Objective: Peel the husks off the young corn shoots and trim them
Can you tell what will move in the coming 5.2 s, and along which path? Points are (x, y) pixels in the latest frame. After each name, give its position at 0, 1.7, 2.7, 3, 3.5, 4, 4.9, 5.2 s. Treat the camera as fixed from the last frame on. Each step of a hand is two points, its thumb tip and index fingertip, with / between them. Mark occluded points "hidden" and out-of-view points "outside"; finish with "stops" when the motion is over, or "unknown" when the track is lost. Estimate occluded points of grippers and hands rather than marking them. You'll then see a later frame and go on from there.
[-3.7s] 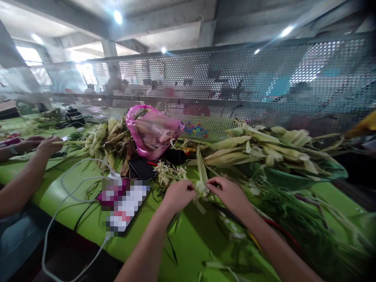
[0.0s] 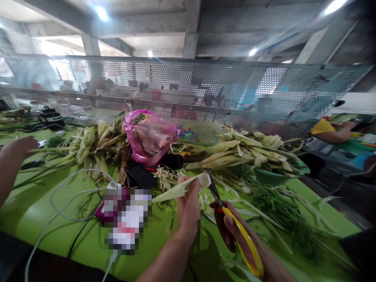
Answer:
scissors with yellow and red handles: (226, 213) (271, 232) stops
long pale corn husk: (183, 188) (203, 171) (209, 174) (212, 174) (185, 172) (160, 143) (206, 168) (211, 165)
left hand: (198, 179)/(194, 183) (214, 199)/(215, 194) (214, 202)/(217, 204) (214, 200)/(216, 202) (189, 171)/(185, 172) (179, 162)/(174, 158) (221, 181)/(221, 187) (224, 184)/(224, 190)
right hand: (222, 214)/(212, 208) (218, 197)/(216, 197) (222, 203)/(221, 206) (223, 204)/(224, 207) (242, 187)/(242, 190) unknown

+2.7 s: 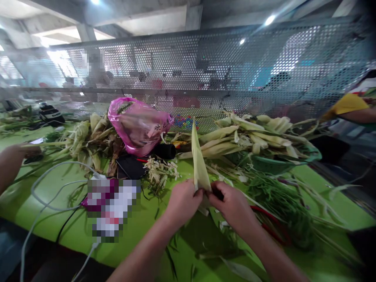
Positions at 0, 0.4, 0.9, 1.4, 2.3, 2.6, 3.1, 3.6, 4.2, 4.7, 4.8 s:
scissors with yellow and red handles: (258, 221) (258, 221) (258, 221) (258, 221) (258, 221) (258, 221) (258, 221) (258, 221) (240, 208) (250, 208) (248, 209)
long pale corn husk: (199, 163) (202, 163) (172, 161) (146, 132) (196, 156) (200, 153) (200, 153) (195, 158) (177, 168) (171, 171) (171, 172)
left hand: (200, 191)/(204, 193) (200, 189)/(203, 192) (171, 160)/(169, 161) (163, 151)/(159, 147) (207, 170)/(209, 176) (209, 173)/(211, 180) (216, 177)/(212, 183) (216, 180)/(211, 182) (203, 174)/(202, 175) (197, 167)/(193, 169) (195, 167)/(193, 168)
right hand: (209, 192)/(209, 195) (210, 193)/(211, 197) (232, 176)/(233, 179) unknown

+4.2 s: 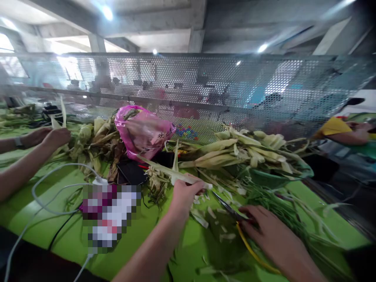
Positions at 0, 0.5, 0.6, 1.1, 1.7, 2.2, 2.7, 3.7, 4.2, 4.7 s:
scissors with yellow and red handles: (240, 221) (250, 221) (248, 221) (219, 217) (231, 217) (249, 237) stops
long pale corn husk: (179, 176) (173, 178) (174, 179) (172, 182) (174, 180) (190, 175) (200, 176) (221, 172) (214, 171) (213, 171)
left hand: (205, 183)/(203, 184) (199, 176)/(195, 178) (198, 176)/(195, 177) (197, 175)/(193, 178) (199, 179)/(198, 179) (213, 197)/(211, 183) (217, 190)/(211, 189) (228, 199)/(216, 195) (226, 198)/(213, 193) (224, 197)/(212, 194)
right hand: (241, 218)/(237, 210) (251, 225)/(244, 207) (246, 223)/(239, 209) (208, 213)/(210, 203) (223, 216)/(224, 210) (224, 205)/(219, 198) (222, 199)/(221, 201) (222, 202)/(226, 203) (222, 202)/(221, 201) (222, 203)/(220, 203)

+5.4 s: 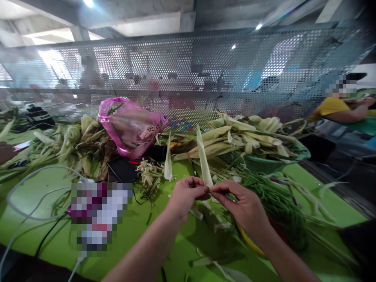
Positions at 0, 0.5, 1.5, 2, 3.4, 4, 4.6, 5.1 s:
long pale corn husk: (203, 160) (228, 159) (208, 157) (203, 159) (205, 166) (205, 174) (204, 162) (213, 165)
left hand: (214, 188)/(204, 186) (216, 188)/(207, 188) (217, 190)/(208, 190) (215, 187)/(208, 190) (211, 190)/(207, 190) (218, 189)/(211, 194) (215, 188)/(208, 190) (219, 188)/(213, 192)

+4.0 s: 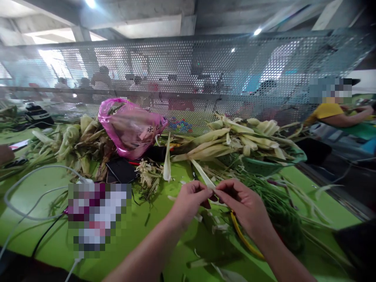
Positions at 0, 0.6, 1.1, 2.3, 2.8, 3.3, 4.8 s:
scissors with yellow and red handles: (237, 223) (237, 223) (237, 223) (239, 215) (251, 214) (233, 216) (230, 215)
long pale corn husk: (204, 175) (203, 164) (212, 167) (211, 166) (207, 159) (211, 158) (195, 173)
left hand: (216, 190)/(209, 196) (213, 190)/(206, 191) (217, 190)/(211, 193) (201, 177)/(198, 181) (196, 173)/(195, 178) (198, 174)/(197, 179) (198, 174)/(194, 176)
right hand: (217, 191)/(217, 191) (215, 188)/(216, 192) (216, 188)/(216, 189) (247, 214)/(244, 208) (260, 216)/(249, 198) (228, 221)/(220, 200) (197, 177)/(199, 178)

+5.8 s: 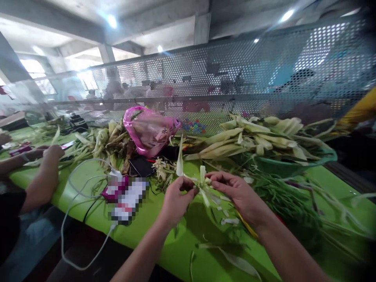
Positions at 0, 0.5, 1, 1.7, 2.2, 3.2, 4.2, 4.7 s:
small bundle of folded husk strips: (202, 185) (211, 180) (223, 173) (217, 176) (215, 176) (213, 175) (214, 176) (217, 176)
long pale corn husk: (203, 173) (212, 171) (225, 163) (219, 167) (220, 170) (218, 171) (220, 172) (224, 171)
left hand: (197, 189)/(194, 189) (215, 186)/(210, 179) (226, 177)/(223, 169) (217, 178)/(216, 174) (215, 175)/(215, 176) (213, 173)/(211, 177) (217, 177)/(213, 178) (205, 166)/(205, 165)
right hand: (210, 182)/(211, 183) (213, 180)/(212, 182) (228, 169)/(226, 172) (219, 173)/(220, 178) (218, 181)/(218, 183) (219, 176)/(220, 179) (215, 175)/(217, 178) (220, 174)/(221, 176)

